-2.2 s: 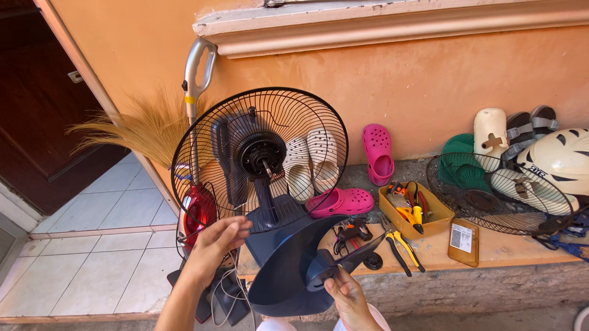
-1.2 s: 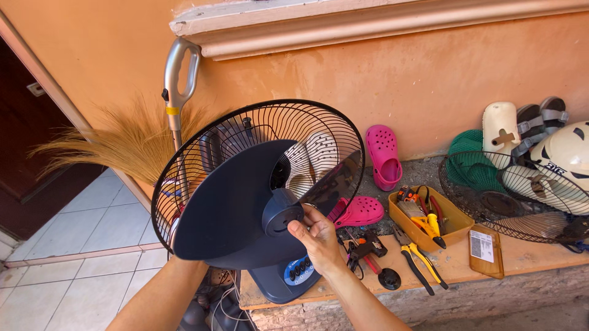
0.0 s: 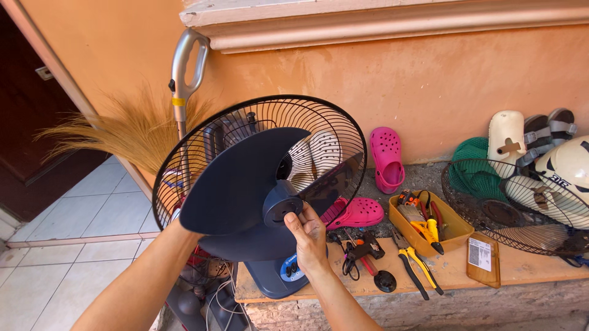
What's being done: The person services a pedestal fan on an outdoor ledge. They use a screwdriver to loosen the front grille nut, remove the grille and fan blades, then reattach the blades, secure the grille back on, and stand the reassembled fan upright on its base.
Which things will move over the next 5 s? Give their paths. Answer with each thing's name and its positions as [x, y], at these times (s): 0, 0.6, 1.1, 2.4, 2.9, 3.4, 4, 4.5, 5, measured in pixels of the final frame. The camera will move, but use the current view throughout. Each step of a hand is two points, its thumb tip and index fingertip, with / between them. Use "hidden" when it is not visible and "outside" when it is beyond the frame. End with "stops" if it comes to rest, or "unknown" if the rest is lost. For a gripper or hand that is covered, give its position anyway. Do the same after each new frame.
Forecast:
dark three-blade fan propeller: [283, 206] [279, 202] [274, 194] [278, 191] stops
round black blade cap nut: [385, 280] [385, 280] [385, 280] [385, 280] [385, 280] [385, 280] [380, 276] [376, 272] [303, 233]
blue fan body with black rear grille: [266, 187] [270, 194] [270, 194] [275, 196] stops
left hand: [240, 183]/[252, 182] [287, 102]/[250, 67] [292, 108]/[262, 106] [355, 273]/[352, 250] [368, 265]/[366, 250] [363, 255]/[361, 242] [384, 285]/[384, 276] [373, 281]/[373, 257] [291, 241]/[286, 236]
right hand: [288, 215]/[288, 202] [286, 208]/[284, 195] [278, 197]/[276, 189] [444, 265]/[443, 257] [525, 267]/[518, 264] [544, 244]/[533, 250] [420, 300]/[421, 294] [383, 266]/[373, 259] [317, 227]/[315, 221]

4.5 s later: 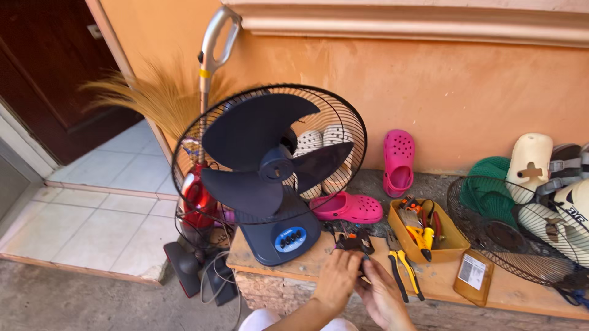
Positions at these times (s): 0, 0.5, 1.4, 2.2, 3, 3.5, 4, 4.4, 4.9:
round black blade cap nut: [363, 268] [296, 213] [290, 174] [283, 173] [285, 171] [284, 171] [287, 167] stops
left hand: [357, 274]/[361, 251] [283, 218]/[279, 212] [257, 166]/[249, 151] [271, 165]/[265, 159] [269, 161]/[265, 162] [271, 163]/[267, 162] [270, 161]/[266, 157] [269, 158]/[270, 158] [266, 153]/[264, 158]
right hand: [372, 264]/[363, 256] [310, 211]/[310, 206] [289, 179]/[301, 174] [278, 180]/[284, 167] [276, 179]/[290, 170] [285, 184]/[287, 170] [279, 168]/[296, 187] [284, 168]/[286, 186] [292, 166]/[285, 182]

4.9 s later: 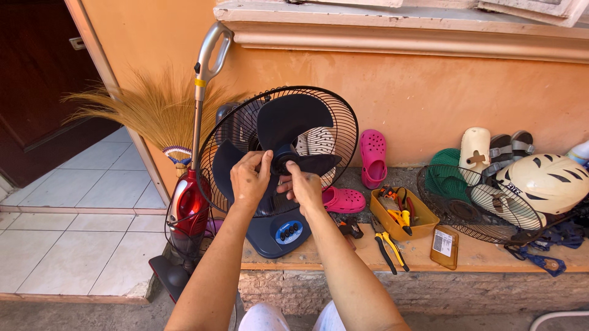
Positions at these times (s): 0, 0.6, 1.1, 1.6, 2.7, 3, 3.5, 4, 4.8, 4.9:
left hand: [269, 150]/[266, 155] [283, 158]/[274, 153] [276, 153]/[268, 157] [274, 153]/[266, 165] [284, 160]/[269, 158] [283, 159]/[267, 162] [285, 178]/[267, 158] stops
right hand: [289, 162]/[283, 178] [296, 161]/[282, 182] [282, 165]/[295, 163] [280, 167]/[299, 171] [284, 173]/[299, 169] [281, 170]/[297, 174] [291, 157]/[286, 184] [286, 163]/[296, 176] stops

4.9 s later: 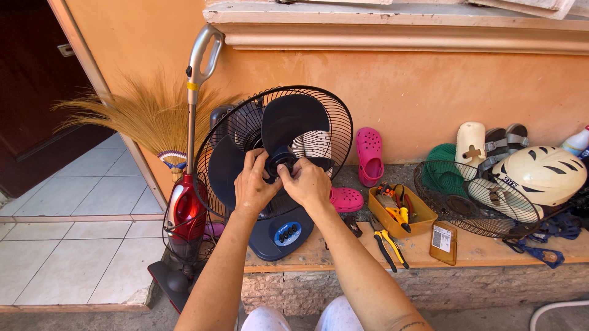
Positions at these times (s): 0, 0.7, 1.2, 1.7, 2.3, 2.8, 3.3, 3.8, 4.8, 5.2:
left hand: [281, 176]/[268, 153] [284, 176]/[271, 152] [279, 180]/[272, 150] [283, 183]/[275, 147] [277, 183]/[275, 144] stops
right hand: [280, 166]/[294, 175] [281, 162]/[295, 178] [278, 172]/[297, 171] [278, 166]/[295, 180] [286, 176]/[294, 164] [280, 157]/[289, 188] [278, 171]/[299, 169] [289, 159]/[300, 167] [278, 170]/[295, 164] [282, 164]/[297, 162]

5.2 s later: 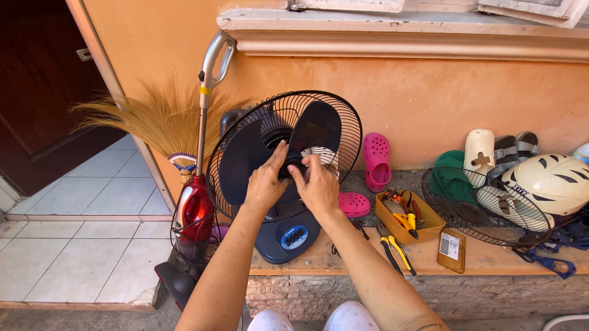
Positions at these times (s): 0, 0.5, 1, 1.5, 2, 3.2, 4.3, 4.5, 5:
left hand: [286, 183]/[286, 145] [284, 180]/[287, 143] [280, 189]/[277, 158] [284, 189]/[275, 184] [282, 182]/[275, 179] [282, 177]/[272, 174] [283, 174]/[265, 167] [278, 173]/[266, 169] [282, 173]/[269, 170]
right hand: [290, 168]/[305, 166] [288, 176]/[302, 170] [284, 176]/[299, 165] [285, 180]/[304, 168] [284, 174]/[302, 176] [285, 172]/[299, 175] [286, 174]/[306, 171] [289, 165]/[297, 181] [286, 173]/[304, 162]

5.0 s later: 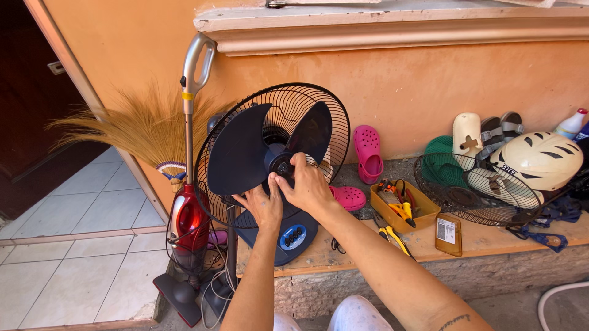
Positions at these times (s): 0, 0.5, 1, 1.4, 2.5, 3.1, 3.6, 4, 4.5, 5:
right hand: [279, 174]/[296, 161] [277, 173]/[297, 164] [276, 172]/[297, 166] [287, 159]/[283, 181] [280, 176]/[295, 166] [280, 176]/[283, 165] [281, 167]/[290, 167] [278, 180]/[282, 165] [282, 176]/[282, 163] [278, 173]/[290, 166]

